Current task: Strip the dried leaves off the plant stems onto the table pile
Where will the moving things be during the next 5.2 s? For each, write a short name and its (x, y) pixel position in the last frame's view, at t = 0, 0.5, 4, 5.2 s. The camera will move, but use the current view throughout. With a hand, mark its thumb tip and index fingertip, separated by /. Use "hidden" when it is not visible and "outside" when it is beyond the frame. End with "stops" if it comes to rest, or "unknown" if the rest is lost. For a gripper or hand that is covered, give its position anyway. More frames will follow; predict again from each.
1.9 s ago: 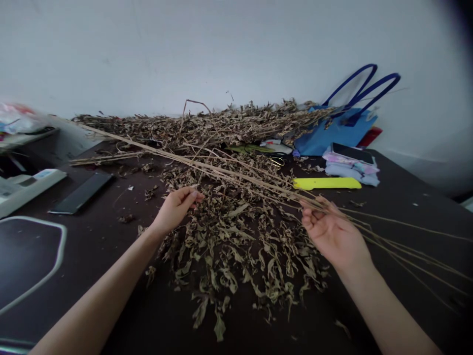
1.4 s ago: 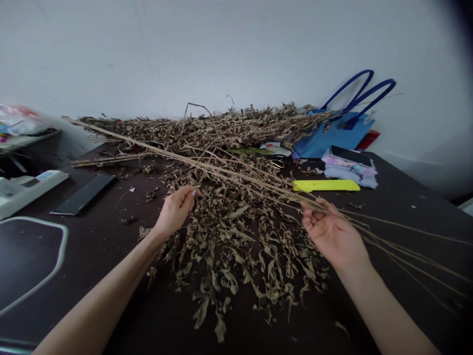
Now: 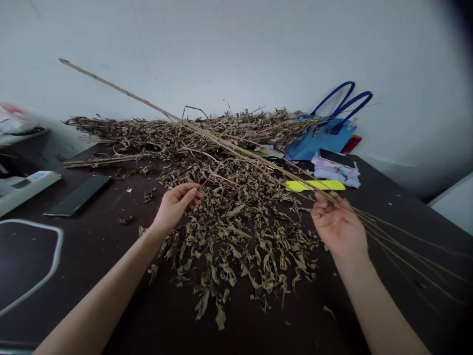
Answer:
bunch of bare stems: (259, 163) (258, 176) hidden hidden
pile of loose dried leaves: (234, 228) (234, 228) (234, 228) (228, 205)
left hand: (198, 191)/(200, 188) (202, 194)/(202, 186) (201, 313)/(201, 251) (174, 206)/(160, 192)
right hand: (338, 200)/(335, 195) (328, 202)/(325, 197) (345, 312)/(357, 272) (325, 216)/(330, 213)

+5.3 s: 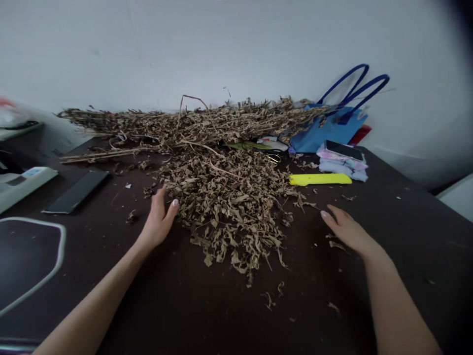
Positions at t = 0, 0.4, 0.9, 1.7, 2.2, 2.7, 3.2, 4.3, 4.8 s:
small bunch of leafy dried stems: (231, 137) (231, 137) (231, 137) (231, 137) (231, 137) (231, 137) (229, 137) (238, 145) (238, 145)
left hand: (176, 204)/(168, 186) (178, 206)/(179, 193) (172, 209)/(170, 189) (198, 226)/(202, 225) (194, 220)/(198, 209) (215, 269)/(225, 240) (206, 252)/(215, 230) (200, 239)/(211, 224) (203, 241)/(215, 226)
right hand: (322, 213)/(326, 207) (289, 225)/(278, 217) (279, 226)/(267, 224) (304, 218)/(293, 221) (304, 223)/(292, 224) (252, 183)/(247, 185) (225, 132)/(223, 132) (218, 186)/(221, 187) unknown

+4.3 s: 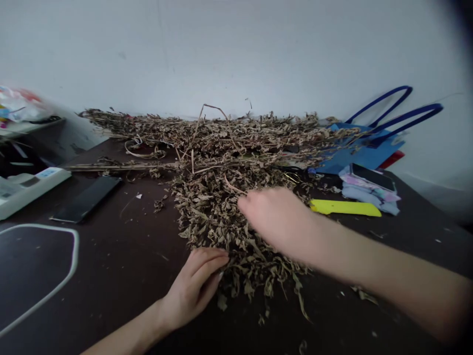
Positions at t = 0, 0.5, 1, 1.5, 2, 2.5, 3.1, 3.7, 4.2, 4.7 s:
small bunch of leafy dried stems: (255, 161) (255, 161) (255, 161) (257, 161) (260, 146) (272, 201) (269, 221) (268, 221) (263, 219) (263, 221)
curved strip of dried stalk: (226, 177) (226, 177) (226, 177) (226, 177) (226, 177) (226, 177) (226, 177) (226, 177) (223, 172) (225, 140)
left hand: (214, 276)/(229, 262) (218, 281)/(235, 268) (203, 254)/(213, 239) (174, 175)/(176, 172) (160, 151)/(165, 159) (207, 190)/(207, 192) (218, 206)/(217, 216) (219, 207)/(224, 199) (218, 209)/(223, 206) (217, 208)/(222, 205)

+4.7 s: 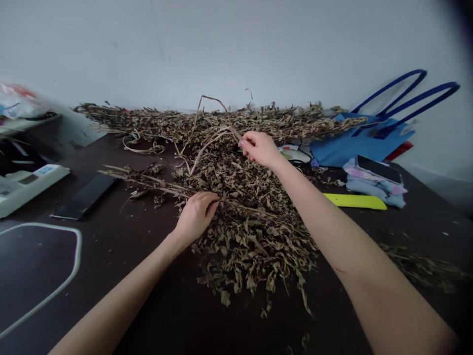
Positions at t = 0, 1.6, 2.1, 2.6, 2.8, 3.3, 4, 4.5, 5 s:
small bunch of leafy dried stems: (265, 216) (280, 224) (280, 224) (280, 224) (280, 224) (273, 222) (277, 226) (278, 223) (281, 223)
left hand: (217, 203)/(222, 200) (239, 224)/(245, 213) (237, 237)/(242, 229) (244, 261)/(256, 255) (243, 263)/(255, 259) (241, 261)/(255, 255) (209, 213)/(213, 208) (210, 198)/(217, 193) (219, 200)/(225, 196)

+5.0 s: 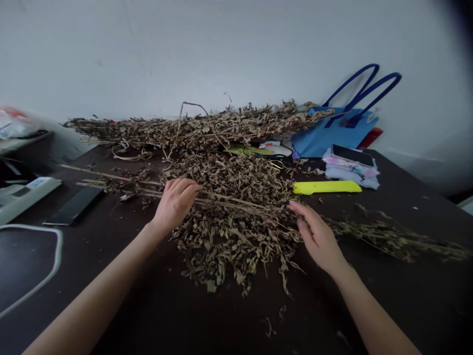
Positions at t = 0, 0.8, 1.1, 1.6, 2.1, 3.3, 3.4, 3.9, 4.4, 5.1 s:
small bunch of leafy dried stems: (255, 208) (255, 214) (256, 219) stops
single long dried stem: hidden (250, 208) (259, 185) (270, 188) (270, 227) (258, 238) (261, 227) (266, 218) (264, 230) (265, 229)
left hand: (198, 193)/(203, 190) (211, 212)/(222, 202) (213, 216)/(225, 208) (211, 210)/(218, 196) (201, 203)/(210, 205) (237, 245)/(244, 238) (233, 241)/(240, 235) (188, 214)/(195, 215) (184, 214)/(189, 212) (193, 222)/(196, 218)
right hand: (299, 221)/(292, 204) (279, 221)/(277, 220) (295, 216)/(290, 211) (315, 222)/(312, 218) (325, 251)/(317, 241) (280, 248)/(274, 244) (288, 242)/(279, 236) (298, 231)/(291, 228) (293, 238)/(285, 231) (295, 237)/(286, 232)

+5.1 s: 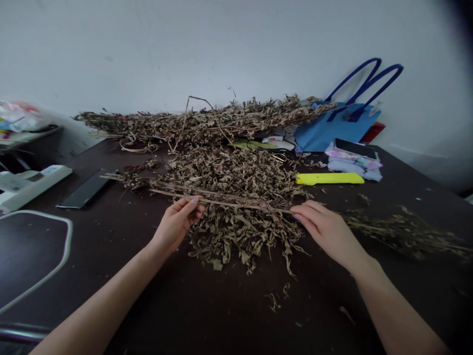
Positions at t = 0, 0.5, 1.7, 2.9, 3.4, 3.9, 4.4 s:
single long dried stem: (269, 209) (269, 212) (269, 214) (267, 218) (264, 218) stops
left hand: (200, 202)/(202, 199) (205, 205)/(204, 209) (211, 213)/(215, 208) (223, 206)/(223, 205) (221, 204)/(223, 202) (224, 205)/(223, 196) (219, 203)/(212, 201)
right hand: (298, 217)/(289, 214) (295, 219)/(288, 214) (292, 221)/(286, 222) (284, 225)/(280, 229) (284, 227)/(284, 235) (288, 228)/(281, 234) (282, 232)/(273, 234)

